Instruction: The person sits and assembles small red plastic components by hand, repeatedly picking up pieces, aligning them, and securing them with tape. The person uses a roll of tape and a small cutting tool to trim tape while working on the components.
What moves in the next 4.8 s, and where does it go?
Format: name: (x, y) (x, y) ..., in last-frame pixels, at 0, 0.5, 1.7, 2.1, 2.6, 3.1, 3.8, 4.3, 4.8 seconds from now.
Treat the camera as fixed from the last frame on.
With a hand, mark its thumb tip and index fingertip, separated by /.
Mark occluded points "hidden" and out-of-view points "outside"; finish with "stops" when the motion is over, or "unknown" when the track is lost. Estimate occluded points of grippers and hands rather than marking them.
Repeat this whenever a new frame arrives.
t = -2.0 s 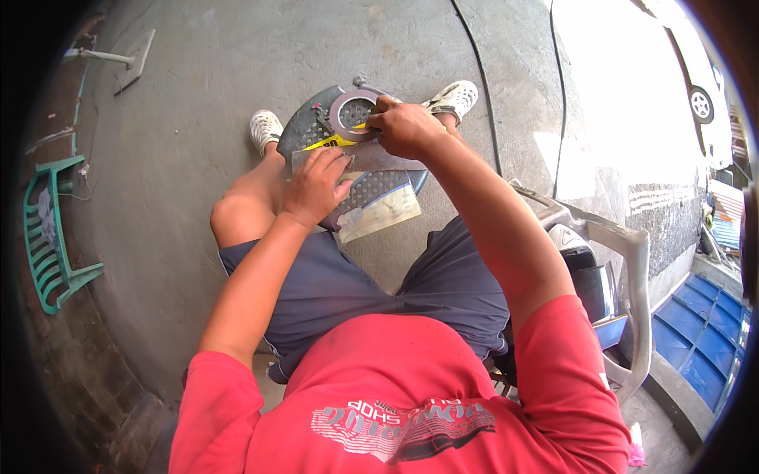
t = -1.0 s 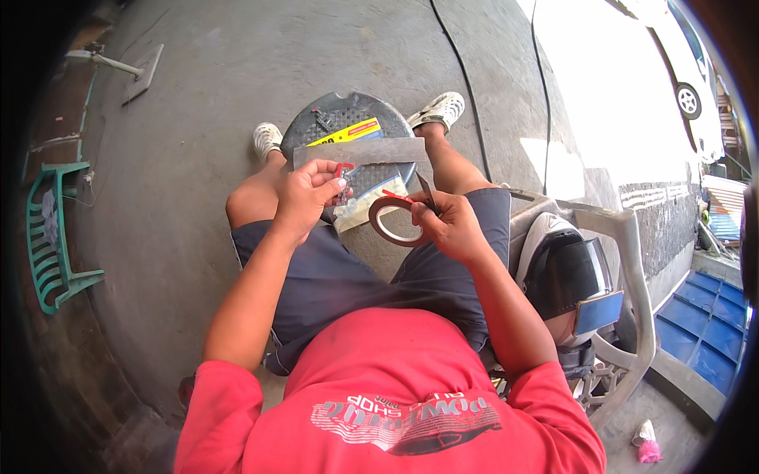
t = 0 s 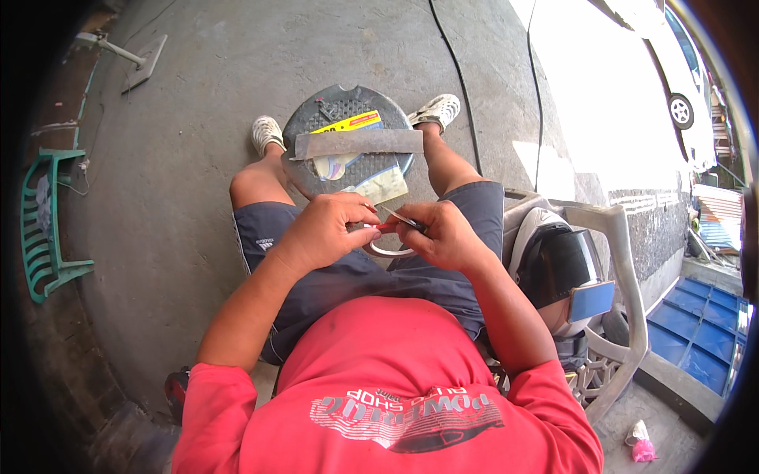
yellow and black utility knife: (413, 223) (405, 235) (401, 232) (404, 236) (408, 231) (409, 231) (407, 242) (401, 247) (399, 248)
left hand: (374, 236)/(378, 222) (375, 244)/(380, 230) (358, 236)/(370, 195) (355, 236)/(372, 193) (356, 234)/(371, 193) (355, 229)/(370, 191) (362, 238)/(376, 192) (365, 246)/(380, 197) (368, 249)/(383, 198)
right hand: (405, 230)/(394, 224) (389, 246)/(391, 237) (388, 240)/(402, 233) (393, 245)/(401, 237) (394, 243)/(409, 237) (394, 242)/(410, 237) (399, 255)/(409, 246) (397, 261)/(403, 252) (395, 260)/(406, 247)

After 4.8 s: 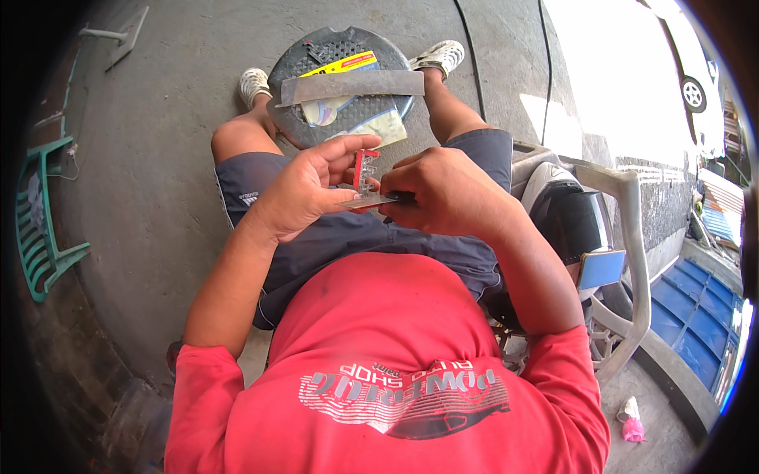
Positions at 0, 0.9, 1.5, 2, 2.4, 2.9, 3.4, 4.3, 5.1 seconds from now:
roll of red tape: hidden (391, 215) (398, 216) (398, 216) (399, 216) (402, 218) (400, 218) (400, 217) (381, 147)
yellow and black utility knife: (396, 198) (398, 191) (398, 189) (396, 189) (396, 189) (396, 189) (395, 189) (394, 190) (392, 133)
small chrome emblem with red backing: (364, 173) (363, 171) (362, 173) (361, 173) (362, 173) (363, 175) (362, 175) (363, 175) (344, 124)
left hand: (361, 199)/(378, 142) (363, 190)/(377, 140) (364, 194)/(378, 139) (365, 197)/(378, 141) (368, 203)/(378, 140) (365, 205)/(379, 144) (365, 205)/(377, 143) (363, 207)/(378, 145) (362, 149)/(357, 97)
right hand: (391, 211)/(405, 197) (390, 209)/(396, 199) (390, 211)/(395, 199) (386, 209)/(398, 197) (385, 208)/(398, 198) (389, 210)/(395, 200) (390, 209)/(394, 199) (391, 211)/(390, 199) (385, 151)/(387, 141)

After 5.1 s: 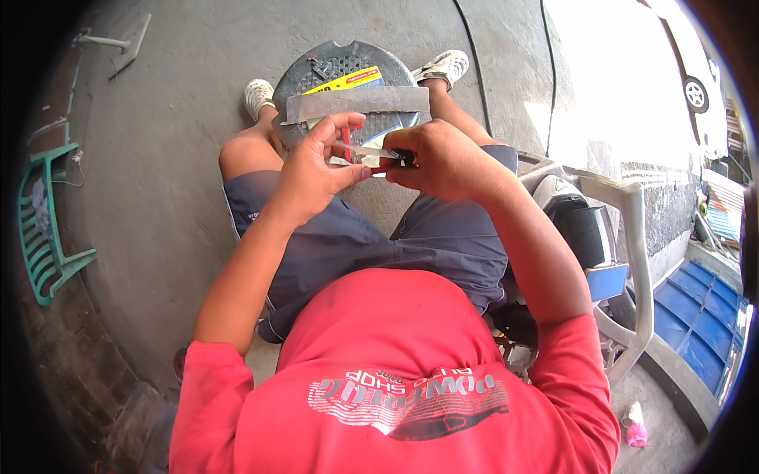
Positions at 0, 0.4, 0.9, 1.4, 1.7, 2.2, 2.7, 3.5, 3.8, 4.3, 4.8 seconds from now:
roll of red tape: (387, 168) (354, 59) (355, 73) (355, 73) (355, 73) (355, 73) (355, 73) (372, 64) (397, 153) (393, 214) (400, 228)
yellow and black utility knife: (397, 155) (364, 73) (421, 91) (366, 111) (365, 112) (361, 108) (375, 115) (413, 58) (435, 131) (422, 194) (415, 211)
small chrome emblem with red backing: (350, 146) (325, 88) (358, 129) (360, 124) (361, 123) (359, 121) (362, 124) (303, 99) (313, 105) (367, 176) (375, 194)
left hand: (368, 171)/(362, 117) (340, 83)/(334, 72) (347, 134)/(352, 117) (349, 136)/(352, 117) (348, 136)/(352, 118) (349, 139)/(354, 117) (352, 138)/(355, 115) (310, 99)/(310, 87) (315, 117)/(326, 108) (373, 211)/(378, 188) (380, 223)/(385, 205)
right hand: (391, 174)/(393, 162) (366, 73)/(364, 68) (399, 93)/(406, 81) (383, 125)/(379, 118) (380, 125)/(377, 119) (375, 123)/(378, 119) (389, 127)/(388, 118) (394, 67)/(390, 62) (415, 136)/(408, 119) (405, 207)/(392, 184) (401, 220)/(404, 212)

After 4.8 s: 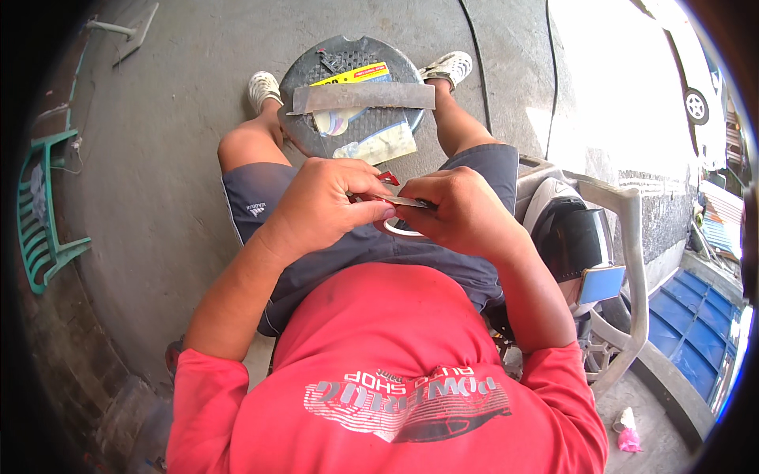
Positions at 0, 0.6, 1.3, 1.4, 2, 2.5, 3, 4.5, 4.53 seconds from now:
roll of red tape: (404, 220) (415, 229) (417, 241) (418, 241) (410, 232) (406, 234) (409, 236) (399, 235) (398, 234)
yellow and black utility knife: (420, 204) (428, 201) (432, 196) (434, 191) (426, 181) (418, 184) (414, 187) (415, 212) (414, 212)
small chrome emblem with red backing: (381, 185) (368, 180) (369, 179) (369, 177) (370, 165) (369, 168) (371, 170) (364, 170) (363, 169)
left hand: (385, 214)/(390, 196) (357, 209)/(386, 176) (369, 190)/(377, 147) (368, 179)/(374, 147) (366, 162)/(374, 132) (365, 169)/(373, 135) (366, 174)/(372, 137) (367, 169)/(366, 139) (367, 169)/(366, 140)
right hand: (406, 213)/(409, 204) (407, 213)/(406, 204) (408, 215)/(407, 209) (409, 210)/(408, 207) (401, 195)/(405, 195) (395, 200)/(404, 197) (399, 200)/(411, 202) (395, 217)/(394, 198) (396, 218)/(394, 198)

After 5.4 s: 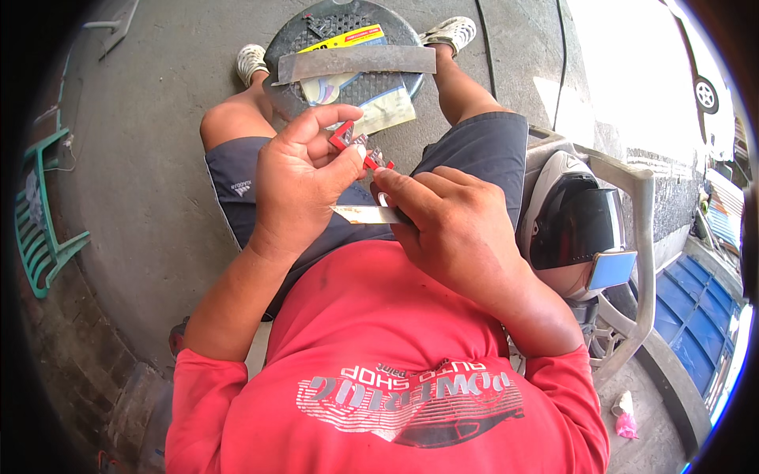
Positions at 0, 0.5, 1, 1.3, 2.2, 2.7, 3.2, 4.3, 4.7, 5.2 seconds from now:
roll of red tape: (385, 198) (383, 197) (386, 198) (380, 195) (387, 20) (371, 8) outside (372, 30) (378, 43) (406, 65)
yellow and black utility knife: (387, 214) (382, 214) (382, 216) (385, 221) (418, 38) (393, 32) (402, 15) (393, 43) (413, 35) (395, 25)
small chrome emblem with red backing: (361, 148) (359, 151) (363, 157) (357, 153) (322, 26) (321, 26) (316, 34) (329, 48) (337, 50) (346, 75)
left hand: (360, 149)/(359, 114) (358, 150)/(359, 117) (368, 164)/(366, 117) (364, 160)/(359, 121) (334, 29)/(316, 20) (336, 34)/(315, 30) (332, 33)/(320, 28) (339, 48)/(338, 44) (336, 51)/(338, 47) (349, 81)/(354, 79)
right hand: (402, 216)/(385, 180) (399, 217)/(383, 181) (398, 215)/(383, 181) (394, 219)/(382, 180) (397, 53)/(405, 35) (384, 42)/(387, 25) (392, 28)/(393, 10) (379, 54)/(388, 40) (395, 50)/(398, 33) (386, 40)/(378, 44)

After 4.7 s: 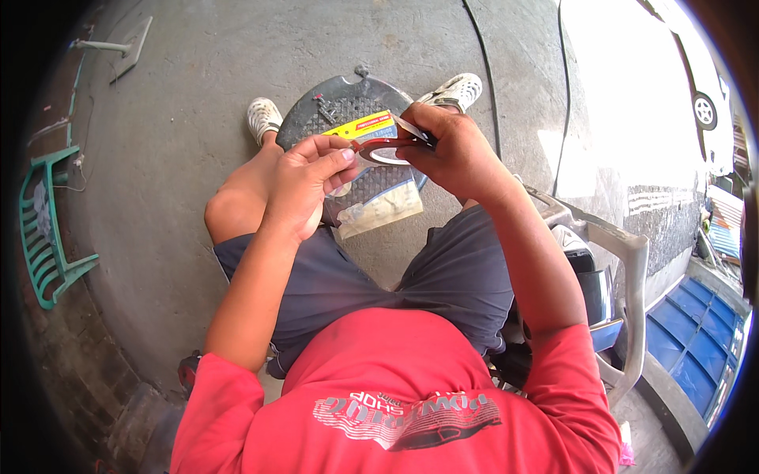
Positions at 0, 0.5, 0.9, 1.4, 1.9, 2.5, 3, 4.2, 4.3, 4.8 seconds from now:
roll of red tape: (389, 150) (415, 161) (399, 146) stops
yellow and black utility knife: (423, 136) (406, 113) (395, 94) (373, 160) (388, 130) (411, 111) (399, 102) stops
small chrome emblem with red backing: (349, 150) (358, 170) (347, 152) (345, 159) (354, 144) stops
left hand: (347, 154)/(349, 146) (360, 178)/(365, 172) (353, 157)/(352, 152) (347, 161)/(334, 164) (340, 147)/(346, 146) (337, 137)/(336, 137) (336, 134)/(336, 138) (339, 133)/(335, 136) (339, 133)/(335, 136) (344, 144)/(335, 138)
right hand: (405, 152)/(409, 134) (396, 131)/(388, 132) (386, 101)/(390, 92) (382, 182)/(383, 169) (395, 137)/(384, 129) (384, 131)/(371, 127) (376, 129)/(365, 128) stops

